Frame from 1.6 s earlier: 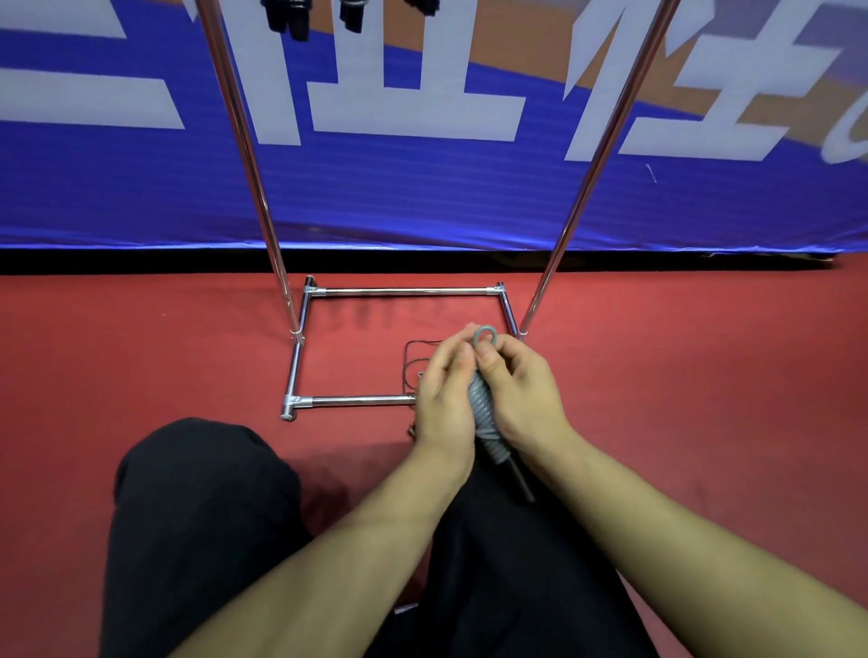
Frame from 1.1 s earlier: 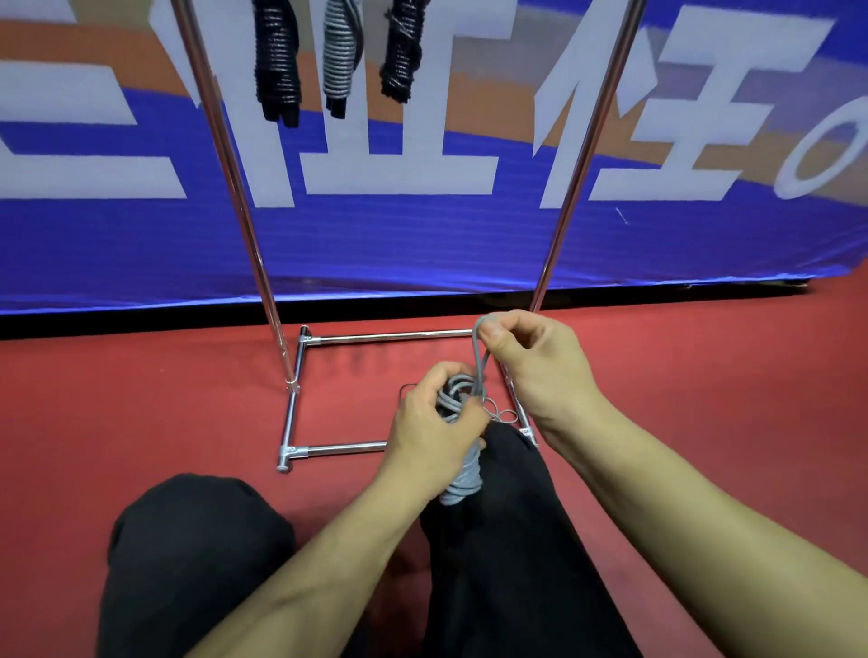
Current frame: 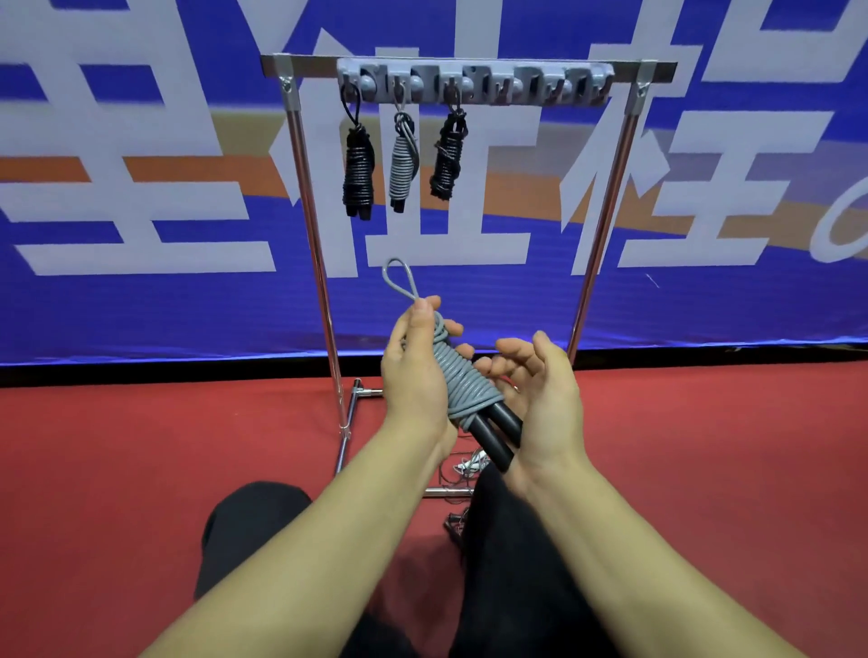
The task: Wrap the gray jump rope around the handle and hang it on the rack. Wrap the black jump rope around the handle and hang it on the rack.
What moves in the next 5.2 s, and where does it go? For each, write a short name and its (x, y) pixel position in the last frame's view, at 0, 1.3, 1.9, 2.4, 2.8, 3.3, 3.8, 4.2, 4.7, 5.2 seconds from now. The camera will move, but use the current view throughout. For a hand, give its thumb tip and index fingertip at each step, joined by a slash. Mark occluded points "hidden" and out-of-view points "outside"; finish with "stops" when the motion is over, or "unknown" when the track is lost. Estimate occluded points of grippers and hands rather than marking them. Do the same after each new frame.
gray jump rope with black handles: (461, 384) (434, 307) (501, 172) (504, 177) (492, 167) stops
black jump rope: hidden (474, 442) (474, 442) (474, 442) (474, 442) (474, 442) (458, 505) (459, 520) (426, 423) (392, 362)
black jump rope: (479, 476) (479, 476) (479, 476) (479, 476) (479, 476) (479, 476) (479, 476) (479, 476) (461, 466) (450, 405)
left hand: (426, 300)/(444, 303) (462, 239)/(461, 229) (503, 91)/(508, 103) (501, 109)/(504, 119) (476, 238)/(479, 234) (430, 429)/(440, 429) (434, 519)/(438, 514) (462, 544)/(458, 546) (434, 454)/(436, 446) (408, 383)/(417, 372)
right hand: (526, 334)/(493, 351) (446, 200)/(440, 217) (507, 72)/(508, 76) (513, 93)/(507, 96) (490, 218)/(485, 229) (477, 422)/(474, 427) (455, 523)/(450, 517) (457, 525)/(454, 524) (448, 440)/(446, 441) (463, 353)/(460, 352)

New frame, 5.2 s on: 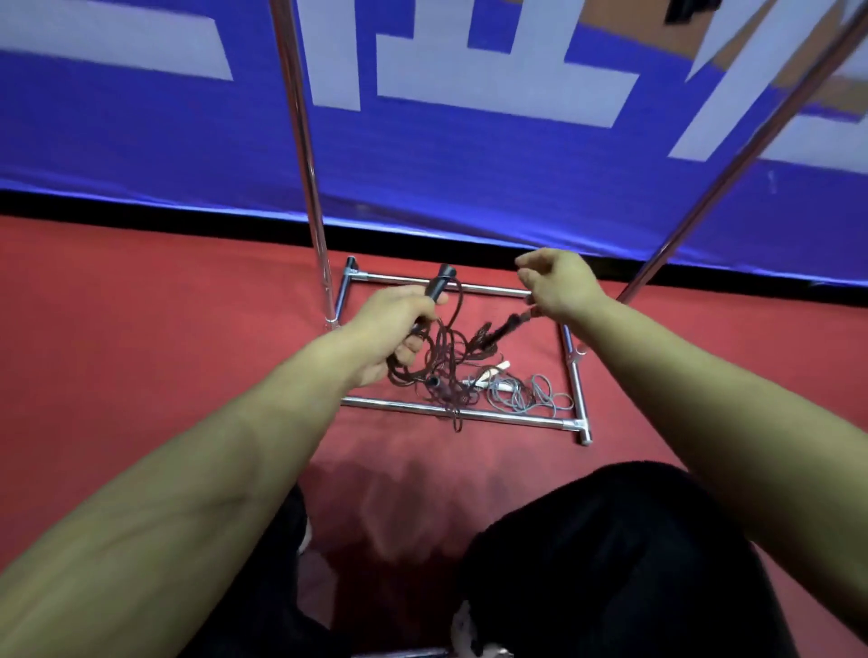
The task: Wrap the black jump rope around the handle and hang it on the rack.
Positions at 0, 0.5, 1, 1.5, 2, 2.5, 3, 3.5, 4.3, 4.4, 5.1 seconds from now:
black jump rope: (431, 339) (444, 279) (407, 284) (386, 136) hidden hidden hidden (506, 535) (498, 284) (436, 307) (477, 255)
black jump rope: (486, 346) (455, 389) (468, 391) (503, 325) (452, 480) (425, 530) stops
left hand: (432, 316)/(448, 300) (436, 281)/(459, 265) (396, 263)/(415, 238) (344, 235)/(341, 214) (512, 137)/(516, 90) outside (337, 149)/(339, 168) (480, 212)/(469, 201) (341, 306)/(351, 311) (342, 295)/(358, 295) (466, 314)/(425, 331)
right hand: (519, 272)/(513, 266) (444, 342)/(448, 304) (481, 339)/(480, 354) outside/(572, 6) (548, 40)/(521, 47) (607, 250)/(583, 288) (708, 24)/(704, 62) (499, 255)/(559, 145) (646, 228)/(642, 205) (557, 321)/(589, 264) (509, 264)/(496, 256)

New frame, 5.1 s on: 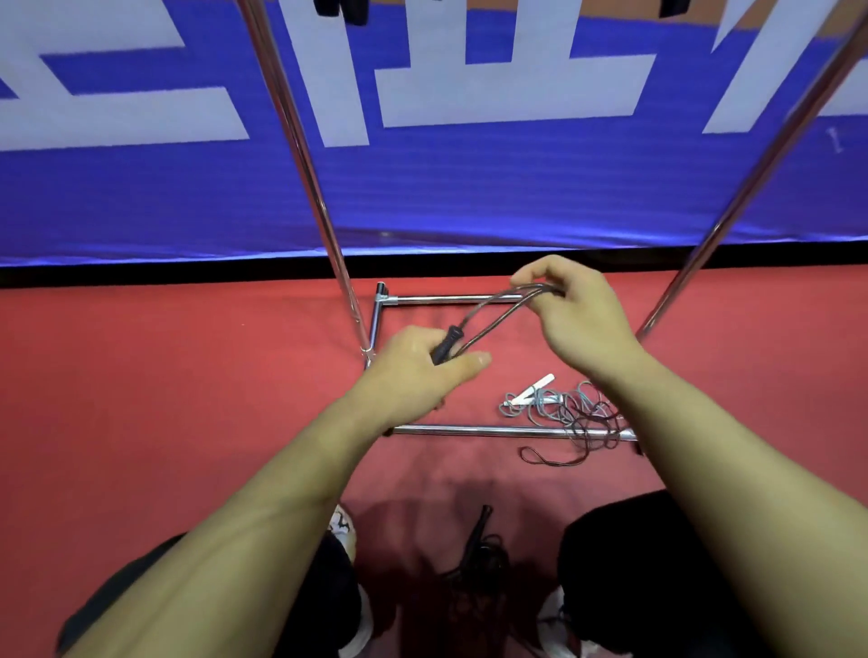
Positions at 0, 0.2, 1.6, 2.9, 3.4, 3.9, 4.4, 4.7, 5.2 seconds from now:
black jump rope: (461, 339) (432, 370) (457, 394) (404, 365) (371, 269) (413, 378) (436, 311) (424, 317) (446, 333)
left hand: (486, 353)/(444, 377) (457, 315)/(439, 351) (431, 347)/(444, 354) (397, 396)/(372, 389) (312, 300)/(332, 308) (421, 347)/(442, 349) (398, 326)/(413, 323) (408, 310)/(384, 312) (455, 360)/(424, 345)
right hand: (527, 293)/(511, 288) (506, 352)/(513, 307) (500, 317)/(485, 338) (506, 338)/(511, 337) (722, 24)/(722, 84) (468, 432)/(459, 325) (523, 269)/(533, 275) (506, 327)/(515, 345) (566, 252)/(554, 291)

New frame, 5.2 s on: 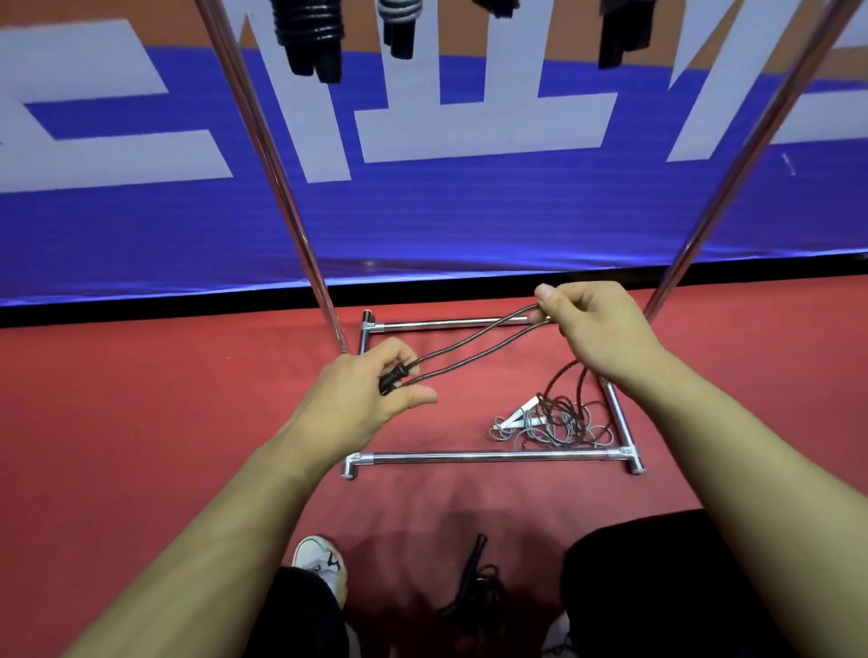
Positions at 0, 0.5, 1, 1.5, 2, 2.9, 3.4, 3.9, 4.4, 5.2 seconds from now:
black jump rope: (427, 366) (398, 352) (392, 374) (404, 392) (435, 359) (440, 350) (420, 343) (422, 351) (432, 350) (428, 370)
left hand: (437, 393)/(406, 379) (407, 364)/(406, 377) (410, 374)/(412, 389) (396, 348)/(426, 353) (396, 334)/(414, 331) (387, 321)/(412, 330) (346, 306)/(380, 326) (352, 308)/(387, 329) (366, 314)/(390, 311) (360, 310)/(393, 318)
right hand: (540, 284)/(531, 321) (492, 335)/(476, 343) (501, 320)/(484, 316) (426, 411)/(424, 416) (460, 326)/(418, 339) (448, 326)/(430, 360) (413, 371)/(420, 385) (412, 404)/(412, 398) (443, 336)/(462, 383) (416, 410)/(403, 411)

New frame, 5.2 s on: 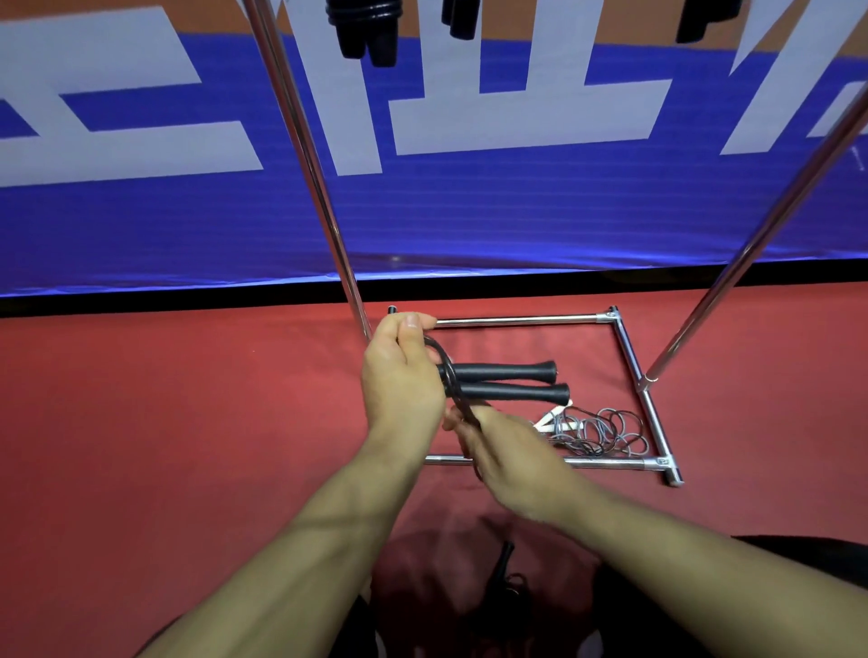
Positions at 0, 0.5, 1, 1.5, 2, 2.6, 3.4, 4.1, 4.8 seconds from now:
black jump rope: (475, 381) (504, 438) (487, 444) (449, 416) (473, 383) (464, 427) (463, 389) (462, 373) (480, 384)
left hand: (404, 316)/(439, 325) (445, 348)/(469, 375) (441, 368)/(454, 395) (409, 354)/(421, 373) (407, 328)/(430, 347) (424, 354)/(433, 381) (398, 326)/(420, 344) (390, 335)/(413, 348) (426, 325)/(448, 351)

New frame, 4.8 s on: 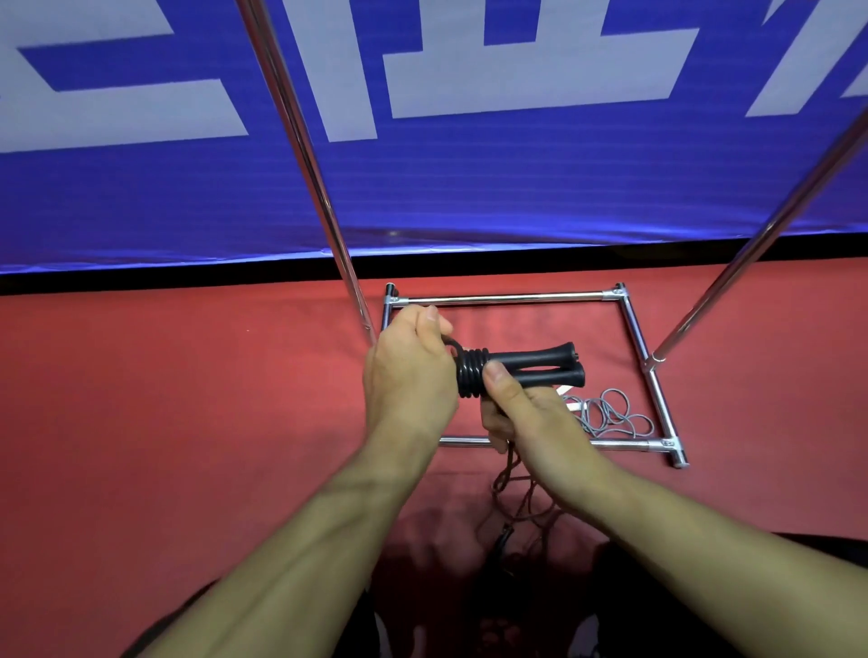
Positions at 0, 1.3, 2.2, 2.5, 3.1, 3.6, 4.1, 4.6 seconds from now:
black jump rope: (486, 372) (453, 386) (479, 373) (487, 406) (470, 430) (456, 393) (454, 360) (465, 362)
left hand: (426, 306)/(450, 335) (395, 317)/(416, 321) (415, 325)/(442, 334) (434, 319)/(457, 340) (441, 348)/(450, 362) (398, 327)/(417, 331) (378, 320)/(406, 322) (390, 329)/(418, 332)
right hand: (492, 360)/(505, 420) (494, 430)/(494, 412) (466, 399)/(476, 449) (487, 440)/(479, 450) (533, 394)/(522, 387) (507, 448)/(491, 430) (494, 383)/(465, 385) (513, 357)/(473, 360)

